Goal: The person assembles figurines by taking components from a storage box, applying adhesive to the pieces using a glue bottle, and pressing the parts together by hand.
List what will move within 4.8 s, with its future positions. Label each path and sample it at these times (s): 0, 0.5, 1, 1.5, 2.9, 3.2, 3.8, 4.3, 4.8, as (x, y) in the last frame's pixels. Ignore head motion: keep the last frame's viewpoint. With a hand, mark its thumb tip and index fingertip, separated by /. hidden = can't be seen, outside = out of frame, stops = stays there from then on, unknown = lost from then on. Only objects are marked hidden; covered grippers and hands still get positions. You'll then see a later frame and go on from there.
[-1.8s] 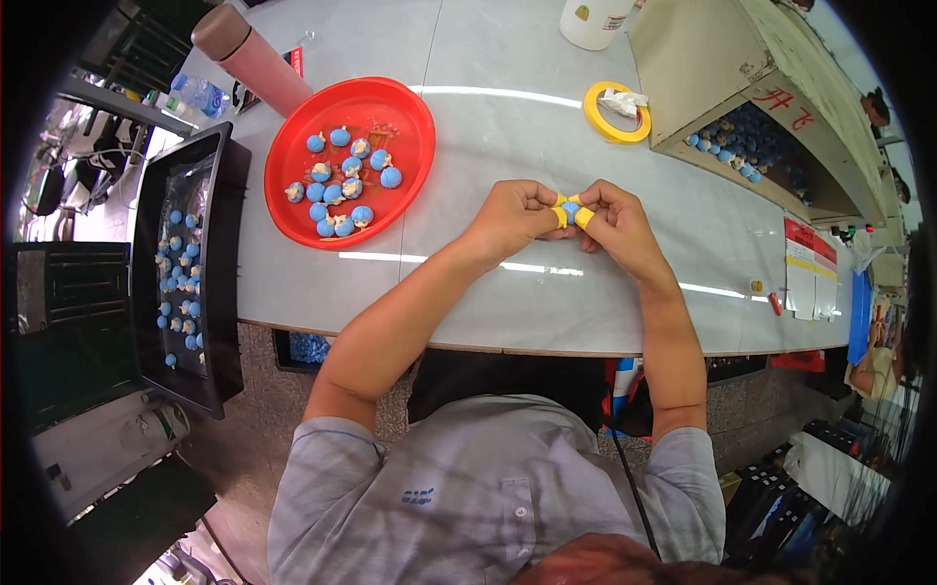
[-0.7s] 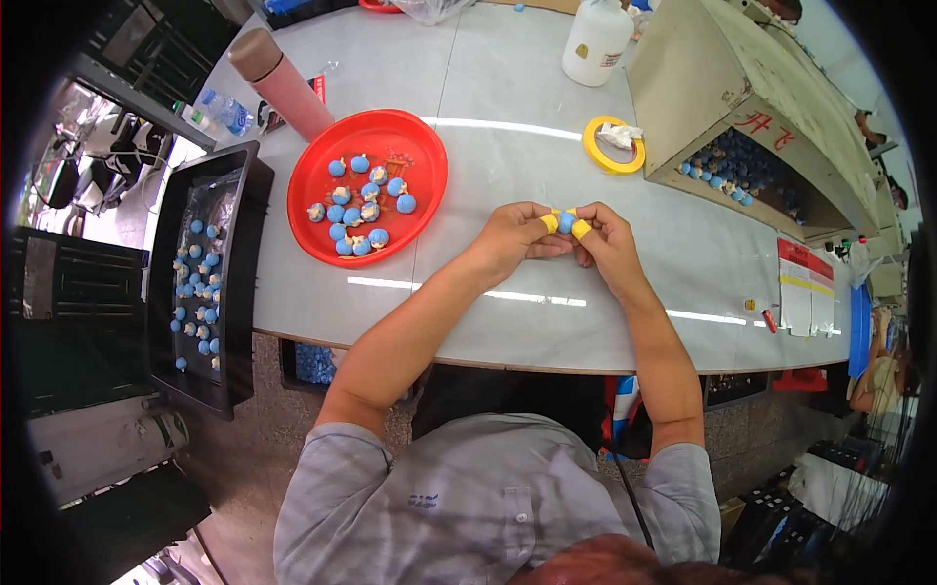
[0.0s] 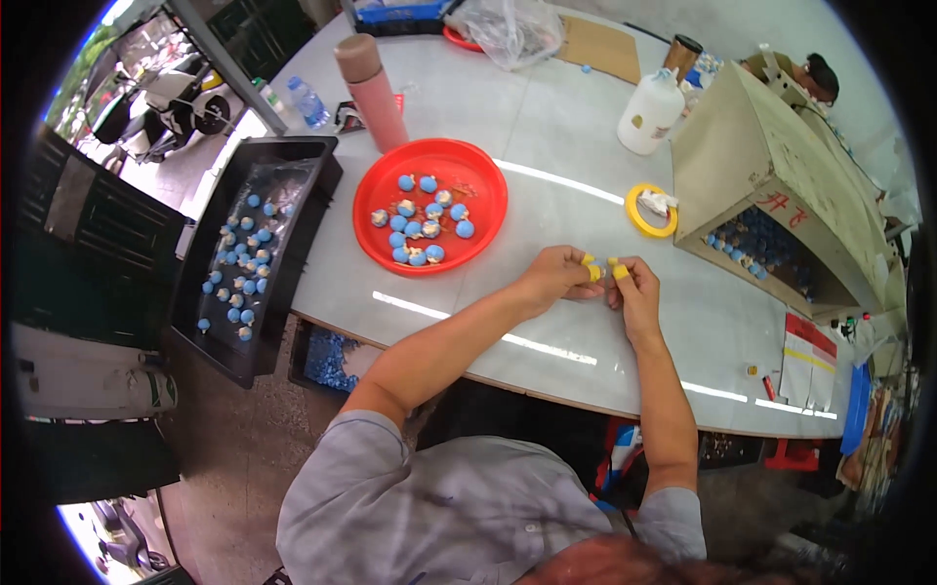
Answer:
blue-haired figurine head: (602, 269) (459, 233) (448, 239) stops
left hand: (595, 268)/(593, 264) (477, 227)/(463, 201) (511, 280)/(502, 249) (535, 309)/(529, 275) (509, 307)/(512, 277) (506, 303)/(510, 274) (504, 303)/(507, 277) (496, 308)/(499, 285) (558, 307)/(564, 288)
right hand: (616, 267)/(611, 268) (612, 264)/(608, 264) (609, 258)/(608, 253) (618, 253)/(620, 256) (589, 253)/(595, 252) (582, 248)/(590, 247) (586, 255)/(590, 252) (717, 378)/(730, 375) (736, 356)/(752, 358)

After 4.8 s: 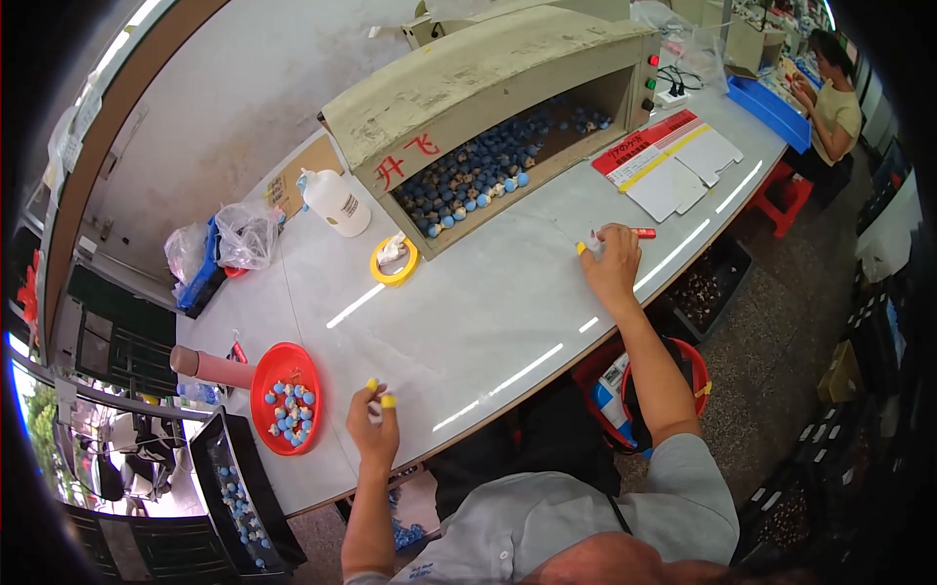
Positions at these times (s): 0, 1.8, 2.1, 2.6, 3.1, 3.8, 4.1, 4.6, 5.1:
blue-haired figurine head: hidden (443, 352) (446, 354) (446, 349) (447, 353) (454, 368) stops
small glue bottle with nozzle: (594, 243) (509, 305) (513, 296) (518, 286) (508, 295) (477, 365) (476, 366) (474, 368) (472, 373)
left hand: (389, 394)/(377, 381) (440, 355)/(447, 340) (443, 358)/(450, 343) (444, 353)/(449, 339) (444, 357)/(450, 343) (449, 373)/(455, 358) stops
right hand: (586, 249)/(598, 234) (502, 315)/(507, 296) (508, 302)/(512, 284) (509, 292)/(515, 275) (504, 301)/(507, 285) (474, 364)/(473, 352) (473, 369)/(472, 356) (471, 370)/(471, 358) (470, 374)/(471, 364)

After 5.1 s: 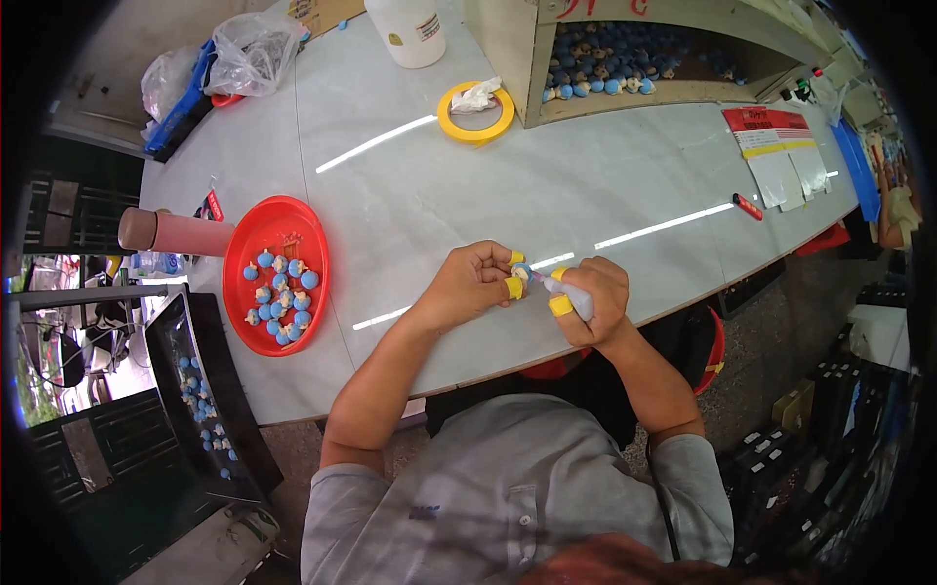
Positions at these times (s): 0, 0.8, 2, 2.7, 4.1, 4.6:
blue-haired figurine head: (520, 273) (521, 276) (517, 268) (501, 262) (512, 255) (513, 247)
small glue bottle with nozzle: (571, 297) (567, 301) (573, 291) (733, 235) hidden (749, 228)
left hand: (519, 286)/(523, 265) (516, 288)/(520, 266) (514, 276)/(517, 254) (504, 267)/(507, 250) (516, 259)/(517, 243) (519, 254)/(520, 235)
right hand: (559, 292)/(566, 281) (553, 295)/(563, 282) (560, 281)/(566, 269) (716, 227)/(731, 221) (665, 61)/(667, 41) (624, 140)/(622, 132)

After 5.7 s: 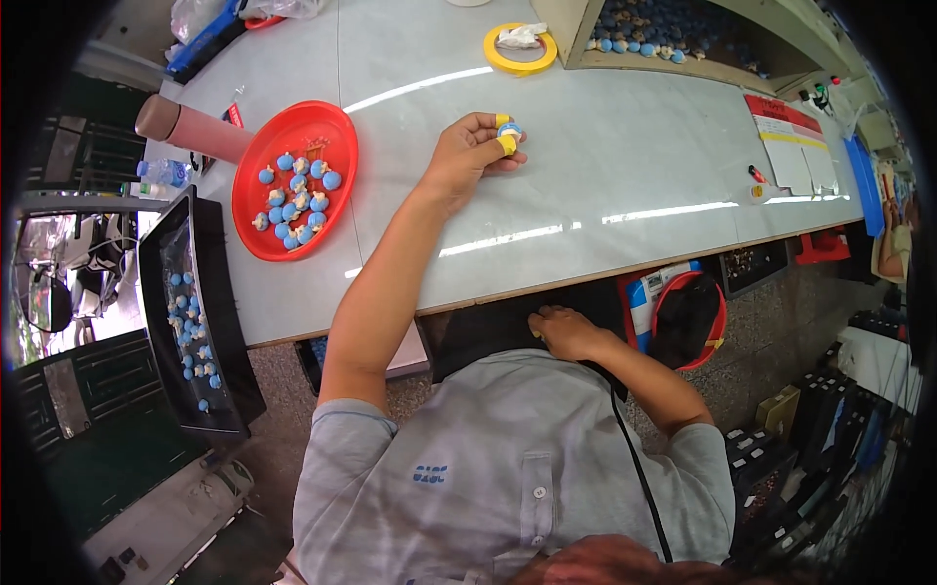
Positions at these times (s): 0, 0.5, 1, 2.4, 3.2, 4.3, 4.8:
blue-haired figurine head: (509, 133) (512, 132) (523, 161) (530, 150) (542, 152) (535, 146) (517, 148)
small blue plastic hair piece: hidden hidden (588, 131) (533, 144) (547, 148) (540, 144) (519, 148)
small blue plastic hair piece: (603, 230) (616, 250) (612, 80) stops
left hand: (514, 136)/(510, 125) (518, 136)/(516, 122) (528, 165)/(524, 150) (521, 151)/(528, 141) (541, 154)/(539, 143) (528, 144)/(535, 141) (514, 141)/(516, 140)
right hand: (553, 332)/(540, 325) (627, 240)/(620, 236) (596, 127)/(592, 118) (548, 152)/(544, 135) (562, 155)/(554, 137) (549, 150)/(544, 134) (524, 139)/(527, 148)

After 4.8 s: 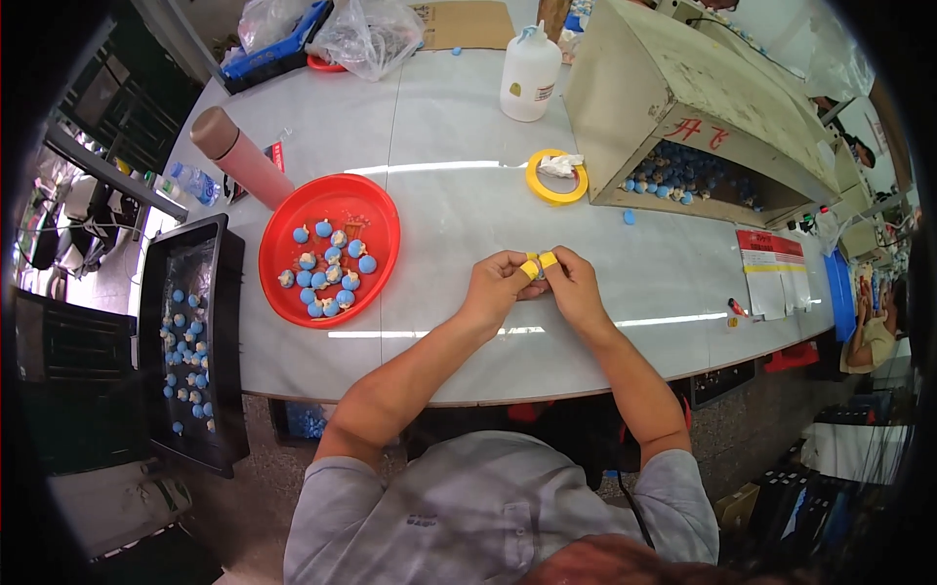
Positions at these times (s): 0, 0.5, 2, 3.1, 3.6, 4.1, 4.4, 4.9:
left hand: (537, 264)/(538, 261) (539, 263)/(539, 268) (543, 273)/(543, 280) (537, 259)/(537, 264) stops
right hand: (545, 262)/(545, 269) (548, 258)/(548, 274) (553, 269)/(560, 286) (558, 257)/(553, 266) (559, 262)/(553, 257) (551, 273)/(546, 270) stops

